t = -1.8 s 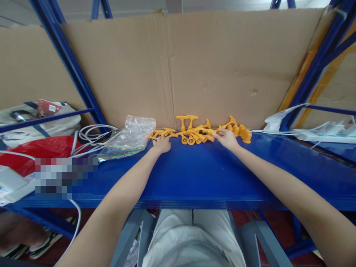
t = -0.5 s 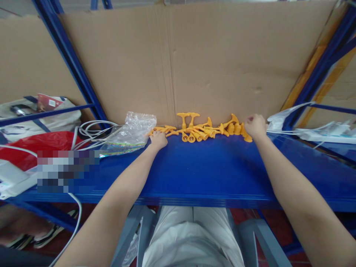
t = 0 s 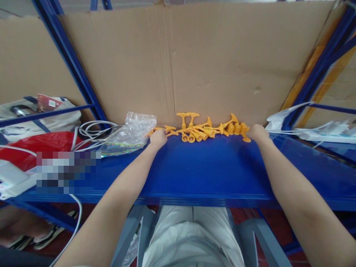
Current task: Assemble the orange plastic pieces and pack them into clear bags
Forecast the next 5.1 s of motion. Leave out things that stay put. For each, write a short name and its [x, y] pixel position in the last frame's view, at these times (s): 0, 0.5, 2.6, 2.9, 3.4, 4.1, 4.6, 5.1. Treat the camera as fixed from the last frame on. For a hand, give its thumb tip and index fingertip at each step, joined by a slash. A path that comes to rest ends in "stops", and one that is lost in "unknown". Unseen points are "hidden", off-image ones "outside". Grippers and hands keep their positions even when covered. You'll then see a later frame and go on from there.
orange T-handle corkscrew: hidden [165, 130] hidden [178, 135] [182, 135] stops
orange plastic sleeve: [246, 139] [237, 140] [216, 136] [212, 135] [209, 134] [208, 134] stops
left hand: [163, 135]/[165, 133] [166, 124]/[165, 127] unknown
right hand: [246, 132]/[249, 130] [233, 136]/[233, 134] [216, 140]/[211, 136] [212, 139]/[208, 135] [208, 137]/[205, 133] [207, 137]/[203, 133] stops

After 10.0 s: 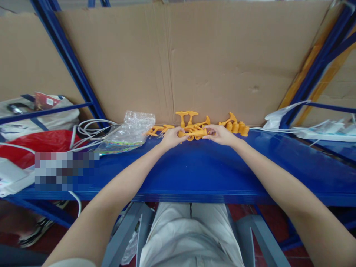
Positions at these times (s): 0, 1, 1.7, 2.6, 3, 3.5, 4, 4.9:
orange T-handle corkscrew: [182, 133] [186, 134] [189, 134] [186, 134] [188, 135] [185, 119] [185, 124] hidden
orange plastic sleeve: [200, 133] [205, 134] [204, 134] [200, 133] [200, 134] [201, 124] [197, 128] hidden
left hand: [188, 136]/[184, 135] [192, 136]/[188, 134] [194, 138]/[190, 135] [192, 136]/[188, 133] [192, 137]/[189, 133] [180, 129]/[180, 119] [166, 137]/[167, 133] [163, 132]/[164, 130]
right hand: [201, 138]/[200, 131] [200, 138]/[200, 136] [204, 136]/[205, 136] [200, 133]/[200, 133] [198, 137]/[199, 139] [200, 130]/[198, 124] [190, 130]/[194, 129] [178, 133]/[183, 131]

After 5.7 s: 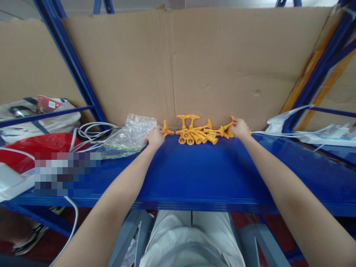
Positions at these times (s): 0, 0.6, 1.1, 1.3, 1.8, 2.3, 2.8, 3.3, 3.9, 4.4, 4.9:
orange T-handle corkscrew: [165, 129] [164, 131] [167, 138] [168, 140] [170, 142] [172, 140] [171, 133] [181, 135] [181, 137] [186, 138] [185, 137]
orange plastic sleeve: hidden [230, 132] [232, 135] [233, 136] [233, 139] [231, 138] [224, 132] [210, 138] [209, 138] [204, 137] [203, 135]
left hand: [161, 134]/[162, 130] [160, 133]/[162, 129] [163, 127]/[163, 123] [166, 127]/[165, 121] [172, 130]/[171, 124] [174, 140]/[172, 144] [173, 132]/[174, 131] [180, 136]/[181, 133] [181, 137]/[182, 133] [188, 139]/[188, 135] [186, 138]/[187, 135]
right hand: [231, 125]/[229, 120] [229, 133]/[227, 128] unknown

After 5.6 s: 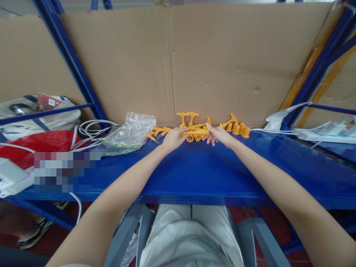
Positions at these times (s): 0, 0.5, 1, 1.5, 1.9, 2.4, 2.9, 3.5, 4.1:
orange T-handle corkscrew: [185, 133] [183, 133] [184, 134] [183, 133] [184, 134] [184, 133] [184, 134] [185, 134] [184, 125]
orange plastic sleeve: [202, 132] [200, 132] [201, 133] [200, 132] [202, 133] [199, 133] [201, 133] [202, 133] [197, 124]
left hand: [186, 135]/[187, 131] [184, 134]/[185, 130] [187, 136]/[186, 132] [187, 135]/[185, 134] [188, 135]/[186, 132] [188, 135]/[185, 133] [188, 136]/[186, 134] [188, 136]/[185, 132] [160, 138]/[163, 135]
right hand: [204, 122]/[205, 137] [202, 132]/[203, 134] [202, 128]/[205, 137] [200, 131]/[205, 133] [202, 125]/[205, 137] [200, 131]/[205, 134] [200, 126]/[207, 138] [203, 127]/[204, 133] [192, 124]/[195, 121]

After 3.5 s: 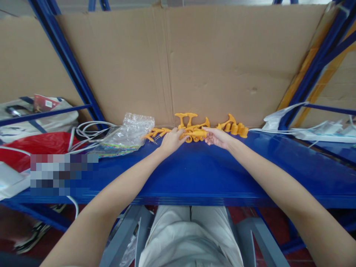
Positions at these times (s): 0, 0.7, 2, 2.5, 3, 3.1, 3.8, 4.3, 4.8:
orange T-handle corkscrew: [184, 134] [182, 125] hidden hidden hidden hidden hidden hidden hidden
orange plastic sleeve: [200, 133] [196, 125] hidden hidden hidden hidden hidden hidden hidden
orange T-handle corkscrew: hidden hidden [162, 133] [165, 140] [171, 142] [171, 142] [173, 132] [178, 133] [180, 135]
orange plastic sleeve: [244, 133] [244, 133] [244, 133] [243, 137] [241, 137] [241, 137] [231, 128] [210, 132] [208, 135]
left hand: [186, 136]/[184, 133] [159, 139]/[162, 136] [161, 134]/[160, 133] [165, 125]/[165, 126] [175, 134]/[168, 142] [176, 139]/[169, 144] [176, 133]/[173, 132] [179, 136]/[180, 129] [180, 138]/[181, 131]
right hand: [202, 128]/[203, 134] [191, 124]/[193, 122] [236, 119]/[234, 117] [241, 132]/[240, 130] unknown

